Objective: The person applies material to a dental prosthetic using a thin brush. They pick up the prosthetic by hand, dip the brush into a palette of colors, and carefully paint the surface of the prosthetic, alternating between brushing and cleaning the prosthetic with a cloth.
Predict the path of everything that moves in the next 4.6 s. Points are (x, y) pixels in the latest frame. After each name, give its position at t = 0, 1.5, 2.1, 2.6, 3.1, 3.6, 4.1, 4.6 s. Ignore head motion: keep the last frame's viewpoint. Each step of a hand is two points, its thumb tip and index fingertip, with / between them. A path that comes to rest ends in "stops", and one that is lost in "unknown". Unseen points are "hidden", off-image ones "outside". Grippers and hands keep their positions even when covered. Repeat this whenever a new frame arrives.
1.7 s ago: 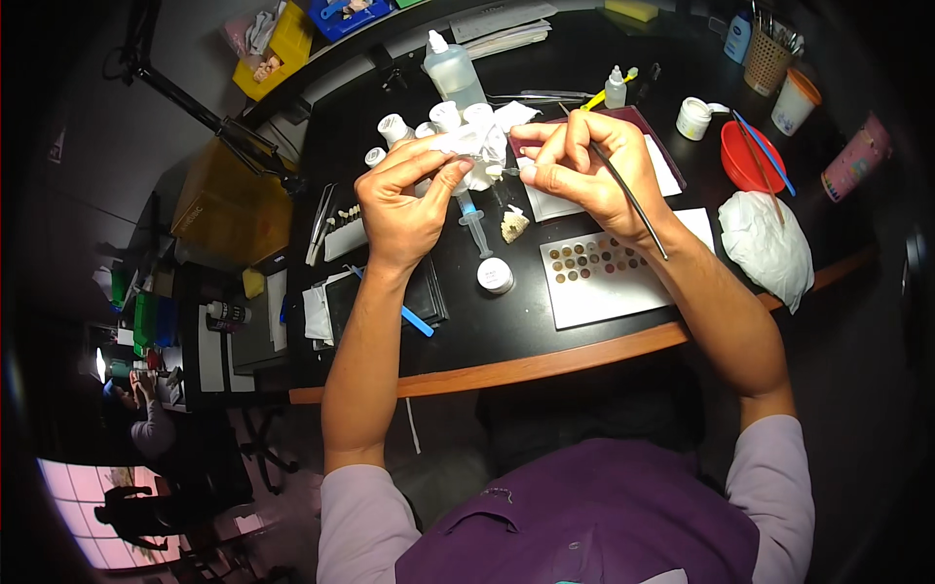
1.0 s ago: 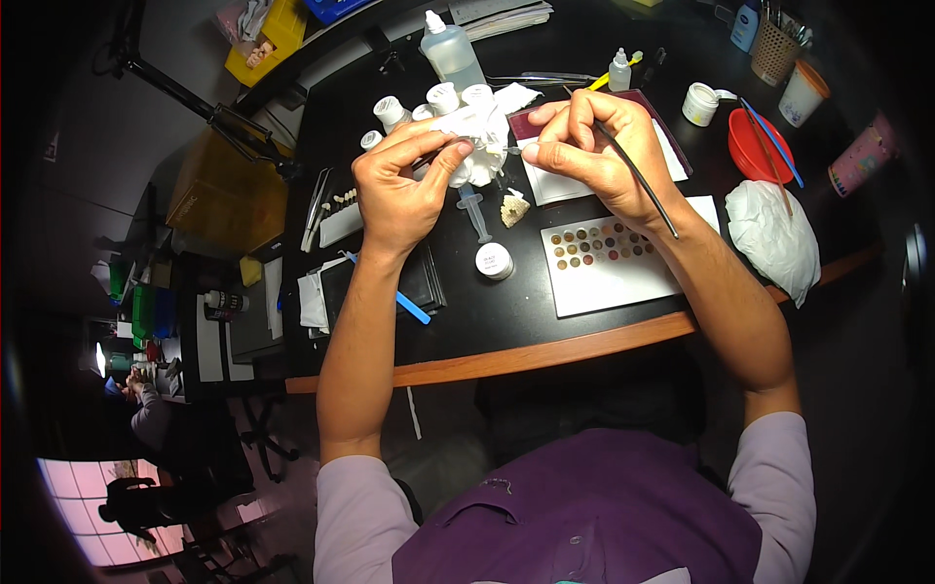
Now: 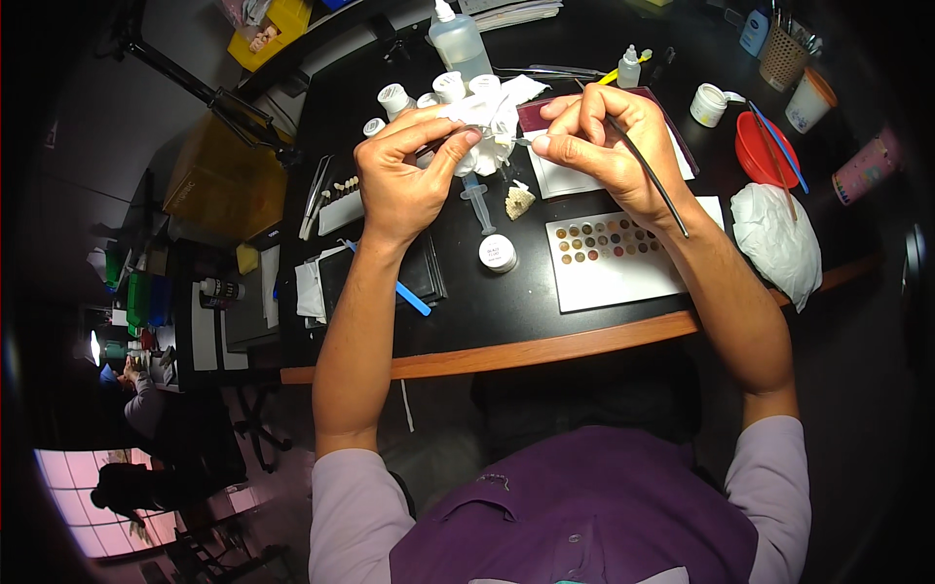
thin black paintbrush: (637, 156) (639, 151) (638, 151) (676, 130) (669, 138) (686, 144) (637, 186) (635, 245)
crumpled white tissue: (489, 123) (488, 121) (489, 121) (480, 115) (478, 117) (489, 118) (493, 130) (510, 171)
dental prosthetic tooth on metal holder: (489, 134) (487, 130) (488, 130) (469, 113) (475, 119) (483, 118) (488, 132) (499, 166)
tooth shade tab on metal strip: (523, 142) (525, 138) (525, 138) (608, 134) (617, 158) (619, 164) hidden hidden
left hand: (471, 136)/(466, 123) (471, 132)/(464, 120) (473, 133)/(465, 119) (456, 124)/(449, 111) (463, 128)/(456, 115) (474, 130)/(469, 116) (473, 143)/(471, 133) (481, 174)/(481, 161)
right hand: (540, 146)/(595, 145) (543, 145)/(598, 146) (542, 144)/(599, 145) (619, 128)/(663, 127) (632, 162)/(676, 145) (630, 74)/(600, 102) (576, 157)/(574, 145) (572, 208)/(588, 208)

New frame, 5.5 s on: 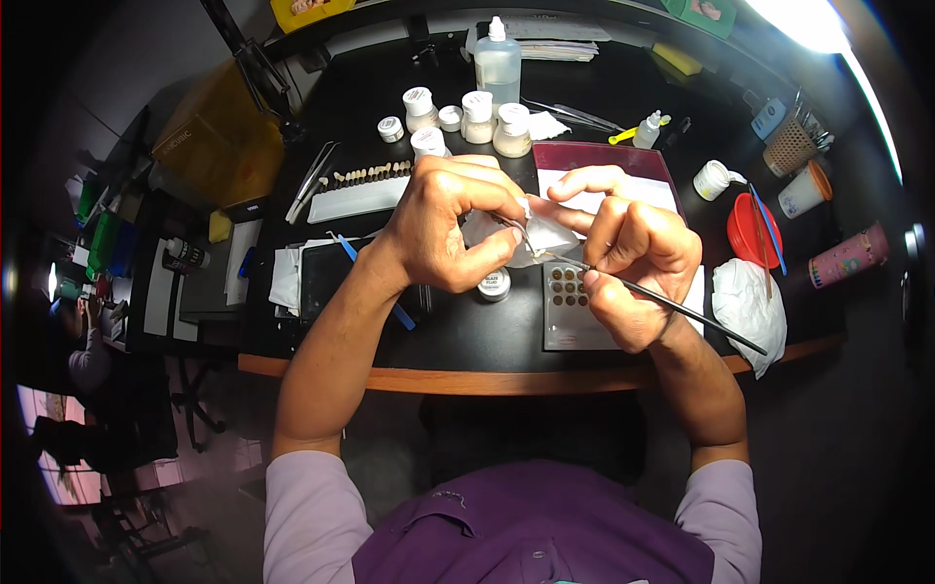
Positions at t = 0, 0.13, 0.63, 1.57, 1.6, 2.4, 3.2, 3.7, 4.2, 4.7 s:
crumpled white tissue: (532, 234) (533, 233) (535, 230) (542, 209) stops
dental prosthetic tooth on metal holder: (526, 241) (527, 241) (528, 240) (539, 216) (539, 216) (547, 211) stops
left hand: (499, 236)/(509, 223) (502, 235)/(509, 222) (503, 235)/(513, 224) (517, 211)/(530, 197) (517, 210)/(530, 196) (521, 205)/(538, 188) stops
right hand: (594, 271)/(620, 274) (592, 270)/(617, 273) (597, 265)/(616, 267) (600, 260)/(624, 261) (600, 260)/(623, 260) (599, 246)/(624, 255) (599, 248)/(623, 257) stops

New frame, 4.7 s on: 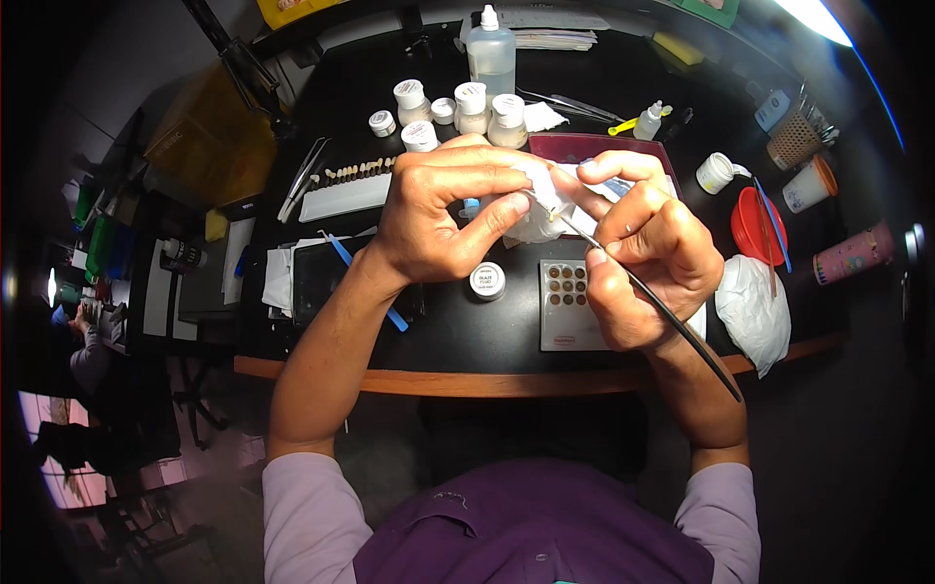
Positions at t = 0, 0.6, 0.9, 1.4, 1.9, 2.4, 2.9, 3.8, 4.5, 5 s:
thin black paintbrush: (656, 301) (655, 301) (654, 301) (655, 302) (653, 298) (654, 297) (652, 291) (632, 285) (646, 294) (657, 307)
dental prosthetic tooth on metal holder: (546, 207) (546, 207) (546, 207) (544, 207) (543, 207) (544, 207) (537, 196) (529, 196) (539, 201) (539, 211)
right hand: (593, 254)/(622, 257) (591, 252)/(620, 255) (592, 251)/(622, 257) (590, 254)/(620, 257) (593, 247)/(618, 258) (591, 248)/(620, 255) (585, 243)/(621, 251) (576, 244)/(606, 251) (580, 249)/(614, 255) (595, 253)/(622, 264)

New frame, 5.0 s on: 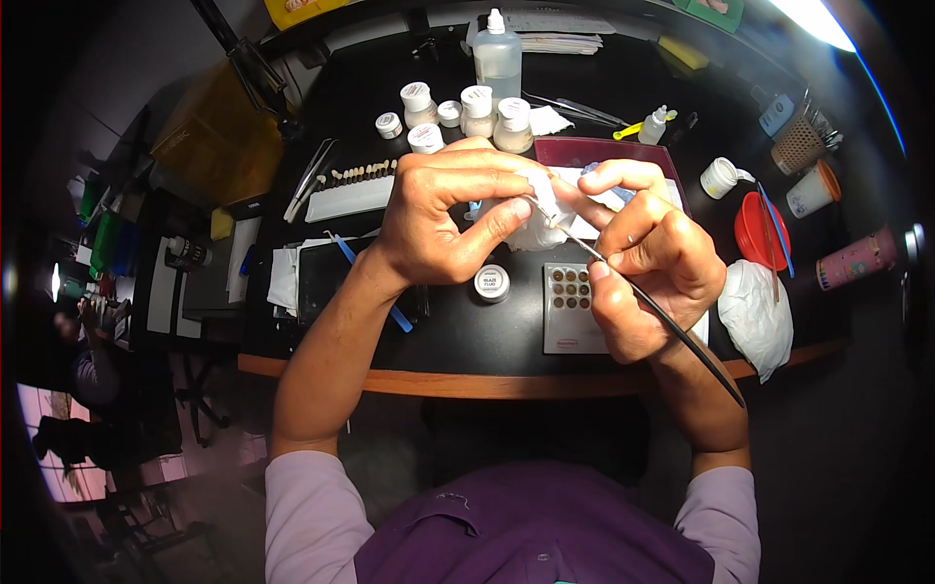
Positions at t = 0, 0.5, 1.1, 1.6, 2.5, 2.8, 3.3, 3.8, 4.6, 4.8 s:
thin black paintbrush: (659, 311) (653, 309) (644, 293) (579, 379) (657, 302) (674, 283) (656, 304) (643, 313) stops
crumpled white tissue: (542, 215) (538, 214) (533, 210) (544, 179) (551, 160) (542, 199) (542, 216) stops
dental prosthetic tooth on metal holder: (544, 215) (539, 214) (539, 210) hidden hidden (541, 184) (541, 214) (545, 220) stops
left hand: (521, 207)/(532, 195) (520, 210)/(529, 196) (512, 208)/(529, 194) (536, 184)/(549, 172) (549, 172)/(560, 160) (518, 190)/(532, 170) (515, 213)/(530, 194) stops
right hand: (599, 257)/(625, 268) (595, 255)/(620, 267) (586, 253)/(613, 254) (532, 315)/(483, 302) (712, 168)/(715, 158) (610, 233)/(633, 229) (597, 256)/(615, 265) stops

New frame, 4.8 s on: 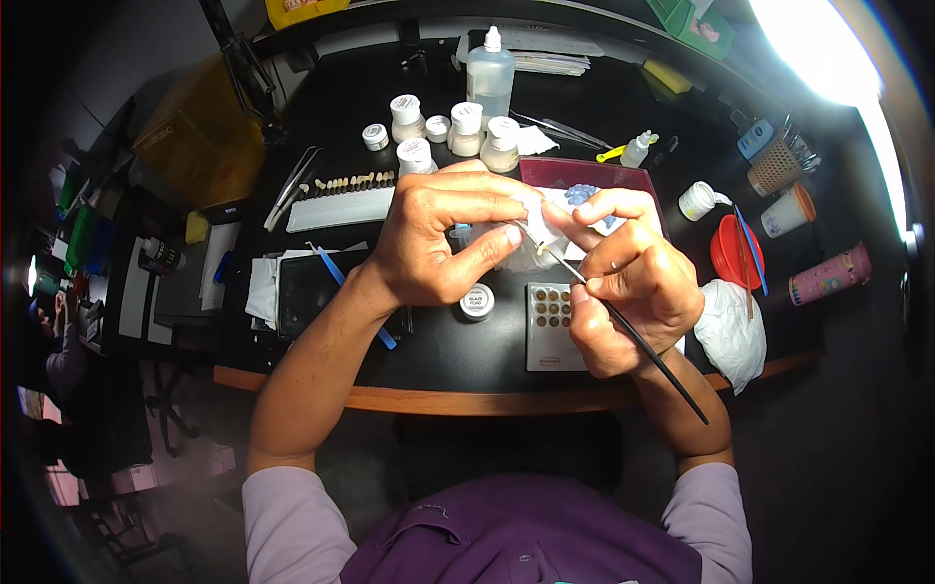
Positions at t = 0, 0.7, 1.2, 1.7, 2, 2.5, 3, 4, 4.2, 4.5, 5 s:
thin black paintbrush: (627, 330) (629, 324) (622, 325) (645, 319) (641, 321) (639, 323) stops

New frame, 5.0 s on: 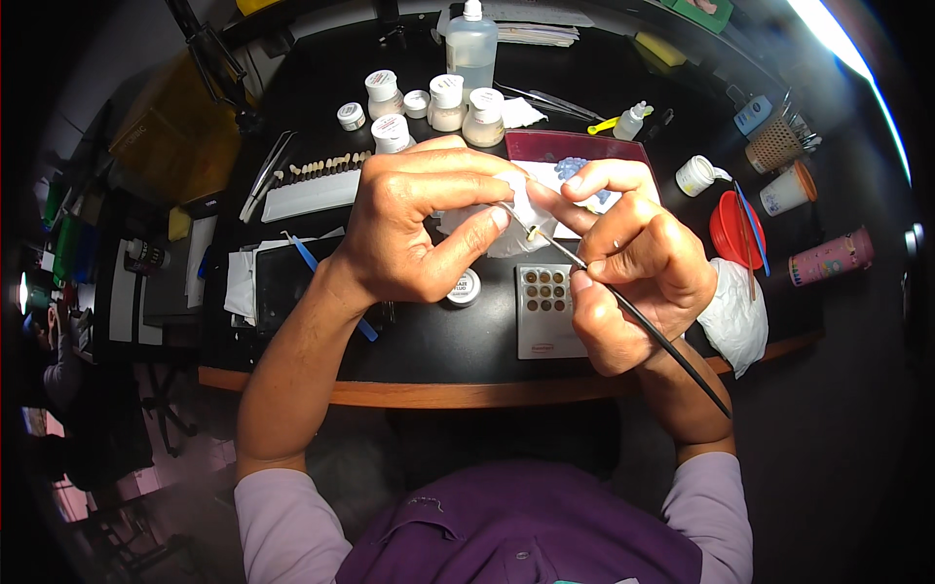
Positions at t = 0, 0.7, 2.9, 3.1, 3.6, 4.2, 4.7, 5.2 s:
thin black paintbrush: (640, 318) (632, 309) (626, 319) (631, 317) (678, 251) (673, 243) (706, 223) (610, 231)
crumpled white tissue: (517, 222) (519, 230) (520, 222) (520, 220) (474, 172) (471, 169) (445, 146) (447, 151)
dental prosthetic tooth on metal holder: (524, 226) (520, 218) (517, 222) (517, 220) (477, 166) (468, 160) (443, 125) (454, 127)
left hand: (494, 215)/(507, 199) (492, 215)/(506, 200) (495, 217)/(507, 201) (492, 216)/(504, 198) (452, 166)/(459, 150) (447, 161)/(451, 144) (422, 128)/(424, 109) (423, 132)/(425, 113)
right hand: (584, 274)/(607, 273) (582, 261)/(601, 268) (580, 273)/(602, 280) (583, 270)/(605, 275) (613, 189)/(628, 194) (608, 189)/(619, 191) (660, 204)/(659, 189) (570, 274)/(569, 270)

